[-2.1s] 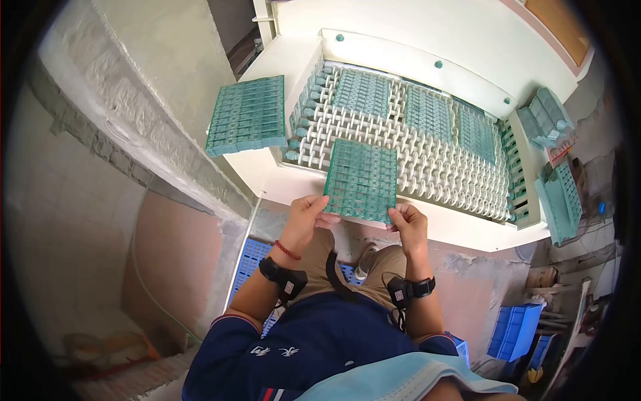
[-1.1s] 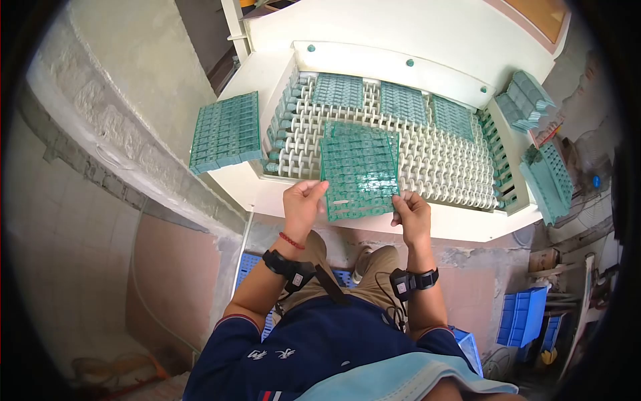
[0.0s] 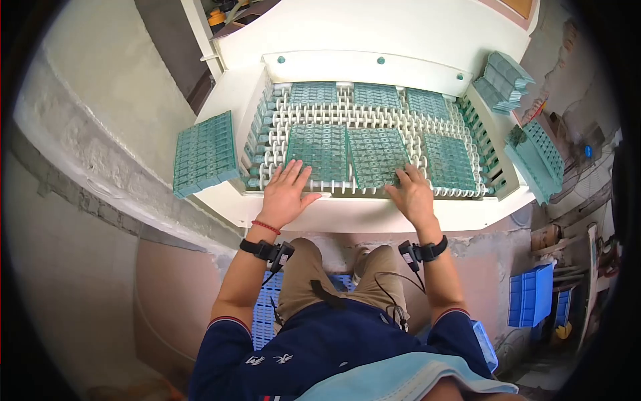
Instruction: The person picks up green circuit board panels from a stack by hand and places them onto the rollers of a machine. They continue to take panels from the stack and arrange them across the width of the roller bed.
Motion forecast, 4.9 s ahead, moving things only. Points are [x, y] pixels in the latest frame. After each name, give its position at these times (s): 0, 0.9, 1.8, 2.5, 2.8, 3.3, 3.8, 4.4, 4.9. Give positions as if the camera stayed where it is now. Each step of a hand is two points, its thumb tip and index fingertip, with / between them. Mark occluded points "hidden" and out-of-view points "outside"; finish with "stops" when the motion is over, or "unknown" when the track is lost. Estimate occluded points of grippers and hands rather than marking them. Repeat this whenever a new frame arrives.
green circuit board panel: [317, 152] [312, 121] stops
green circuit board panel: [379, 157] [368, 125] stops
green circuit board panel: hidden hidden hidden hidden hidden hidden [313, 173] [309, 160] [298, 143]
green circuit board panel: hidden hidden [177, 166] [336, 183] [333, 196] [339, 189] [383, 172] [453, 168] [432, 152]
left hand: [318, 196]/[308, 168] [304, 194]/[291, 170] [192, 188]/[169, 188] [291, 219]/[308, 214] [306, 222]/[319, 221] [312, 220]/[315, 219] [283, 193]/[284, 196] [313, 204]/[306, 178] [298, 209]/[288, 185]
right hand: [391, 188]/[401, 172] [343, 185]/[352, 171] [231, 159]/[246, 164] [383, 211]/[379, 214] [371, 221]/[368, 222] [375, 219]/[380, 210] [420, 191]/[415, 196] [474, 189]/[479, 184] [384, 184]/[398, 170]

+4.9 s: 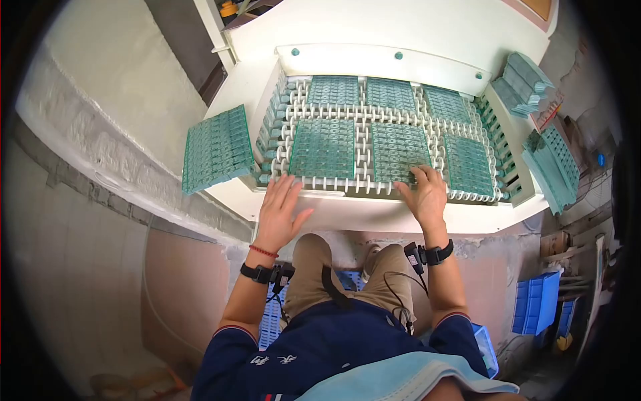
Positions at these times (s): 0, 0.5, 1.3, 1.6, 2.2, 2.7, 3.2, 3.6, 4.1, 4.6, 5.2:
green circuit board panel: [401, 153] [380, 97] stops
green circuit board panel: hidden hidden hidden hidden hidden hidden [305, 189] [315, 171] [319, 160] [296, 145] [296, 145]
green circuit board panel: hidden hidden hidden hidden hidden hidden hidden [377, 171] [379, 151] stops
green circuit board panel: hidden hidden [182, 164] [235, 160] [342, 200] [332, 201] [354, 194] [423, 182] [466, 176] [436, 166] [436, 166]
left hand: [310, 209]/[300, 184] [192, 197]/[172, 191] [209, 194]/[186, 189] [238, 214]/[216, 199] [317, 229]/[333, 229] [313, 232]/[320, 230] [295, 211]/[301, 214] [286, 195]/[274, 191] [318, 200]/[309, 177] [302, 215]/[288, 192] [191, 191]/[177, 186]
right hand: [400, 186]/[414, 172] [350, 187]/[357, 175] [248, 155]/[261, 157] [312, 163]/[309, 162] [384, 230]/[381, 226] [378, 233]/[381, 220] [402, 219]/[398, 214] [457, 207]/[453, 205] [489, 204]/[499, 198] [404, 205]/[414, 184] [378, 196]/[384, 182]

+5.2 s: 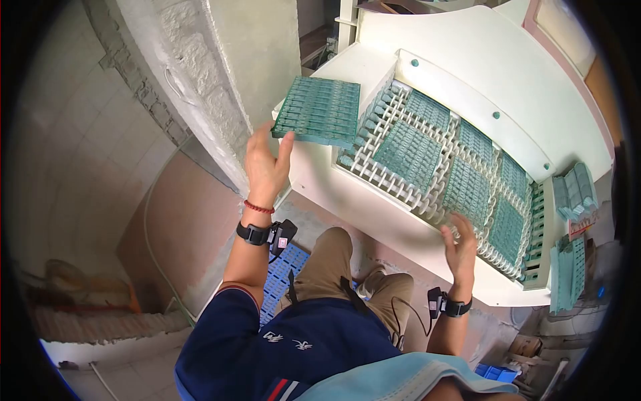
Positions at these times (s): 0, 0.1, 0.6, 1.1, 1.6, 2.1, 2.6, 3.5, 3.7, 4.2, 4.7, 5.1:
green circuit board panel: hidden hidden hidden hidden hidden hidden [389, 203] [413, 175] [413, 175] [410, 165] [419, 146] [419, 146]
green circuit board panel: hidden [320, 108] [320, 110] [380, 143] [419, 213] [410, 213] [412, 218] [497, 241] [500, 244] [508, 239] [513, 222] [513, 222]
left hand: [288, 136]/[271, 123] [293, 137]/[277, 126] [298, 142]/[276, 128] [333, 187]/[321, 165] [383, 228]/[398, 234] [375, 230]/[383, 235] [373, 226]/[378, 232] [352, 196]/[349, 191] [376, 205]/[376, 187] [391, 201]/[397, 174] [395, 199]/[401, 168] [404, 201]/[406, 173]
right hand: [446, 227]/[454, 217] [431, 222]/[438, 212] [360, 130]/[365, 135] [419, 176]/[415, 177] [440, 253]/[434, 251] [428, 254]/[427, 253] [441, 254]/[434, 254] [512, 275]/[505, 277] [513, 273]/[510, 275] [488, 252]/[498, 247] [464, 254]/[474, 248] [462, 254]/[473, 251]

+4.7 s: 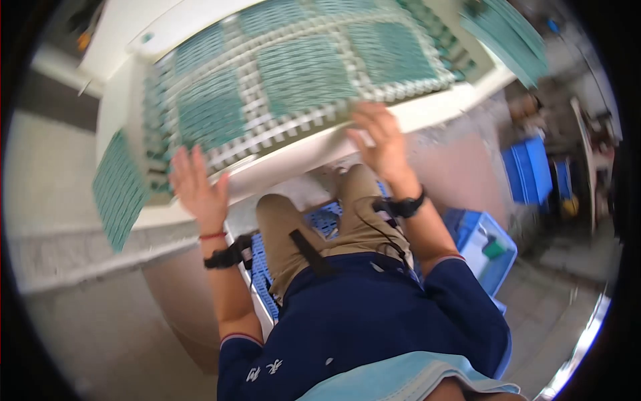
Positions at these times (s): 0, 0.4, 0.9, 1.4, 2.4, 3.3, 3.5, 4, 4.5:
green circuit board panel: hidden hidden hidden hidden [96, 227] [102, 224] [101, 231] [208, 171] [238, 161]
left hand: [227, 170]/[196, 147] [230, 168]/[203, 146] [229, 173]/[204, 154] [226, 177]/[200, 159] [159, 256]/[133, 255] [124, 250]/[109, 259] [134, 251]/[115, 259] [149, 261]/[136, 258] [119, 263]/[110, 253]
right hand: [351, 132]/[355, 116] [351, 133]/[357, 120] [352, 136]/[359, 122] [347, 136]/[350, 119] [338, 141]/[340, 129] [134, 182]/[153, 170] [143, 173]/[153, 176] [284, 151]/[281, 153] [314, 151]/[311, 151]

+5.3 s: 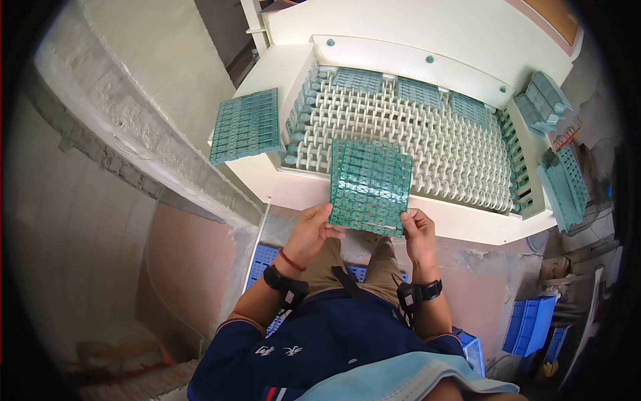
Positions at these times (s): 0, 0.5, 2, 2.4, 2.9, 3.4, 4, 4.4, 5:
green circuit board panel: hidden [351, 169] [357, 140] [354, 90] stops
green circuit board panel: [370, 187] [388, 190] [488, 172] [469, 124] stops
green circuit board panel: hidden hidden hidden hidden [237, 128] [237, 128] [359, 182] [368, 187] [426, 173]
left hand: [327, 205]/[344, 207] [341, 196]/[345, 200] [350, 185]/[345, 157] [313, 194]/[299, 166] [230, 163]/[206, 159] [242, 168]/[216, 161] [325, 205]/[345, 200] [335, 211]/[346, 209] [317, 178]/[324, 183]
right hand: [404, 214]/[401, 218] [411, 216]/[408, 219] [487, 195]/[495, 189] [466, 197]/[472, 191] [340, 171]/[342, 160] [284, 126]/[289, 136] [405, 212]/[398, 217] [403, 221]/[400, 221] [455, 206]/[450, 209]

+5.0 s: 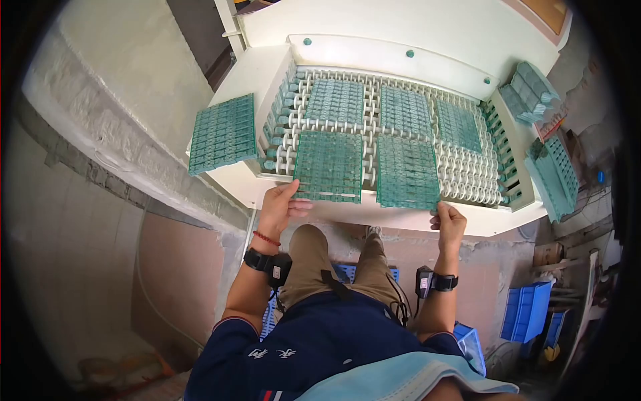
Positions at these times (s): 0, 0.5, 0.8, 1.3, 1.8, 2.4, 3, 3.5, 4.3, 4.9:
green circuit board panel: [329, 166] [333, 108] stops
green circuit board panel: [408, 173] [474, 182] [461, 170] stops
green circuit board panel: hidden hidden hidden hidden hidden hidden hidden [322, 187] [332, 157] [332, 157]
green circuit board panel: hidden hidden hidden [214, 137] [217, 137] [320, 164] [351, 197] [374, 192] [464, 190] [468, 176]
left hand: [297, 182]/[304, 187] [288, 197]/[283, 191] [278, 202]/[275, 194] [198, 176]/[178, 171] [211, 180]/[190, 174] [267, 211]/[285, 201] [318, 221]/[330, 221] [313, 212]/[319, 210] [280, 193]/[287, 196] [260, 202]/[268, 203]
right hand: [441, 203]/[436, 206] [496, 214]/[492, 214] [495, 220]/[493, 220] [415, 202]/[410, 204] [270, 143]/[277, 146] [366, 186]/[363, 194] [385, 224]/[382, 228] [409, 216]/[405, 221] [489, 215]/[483, 220] [482, 209]/[484, 207]

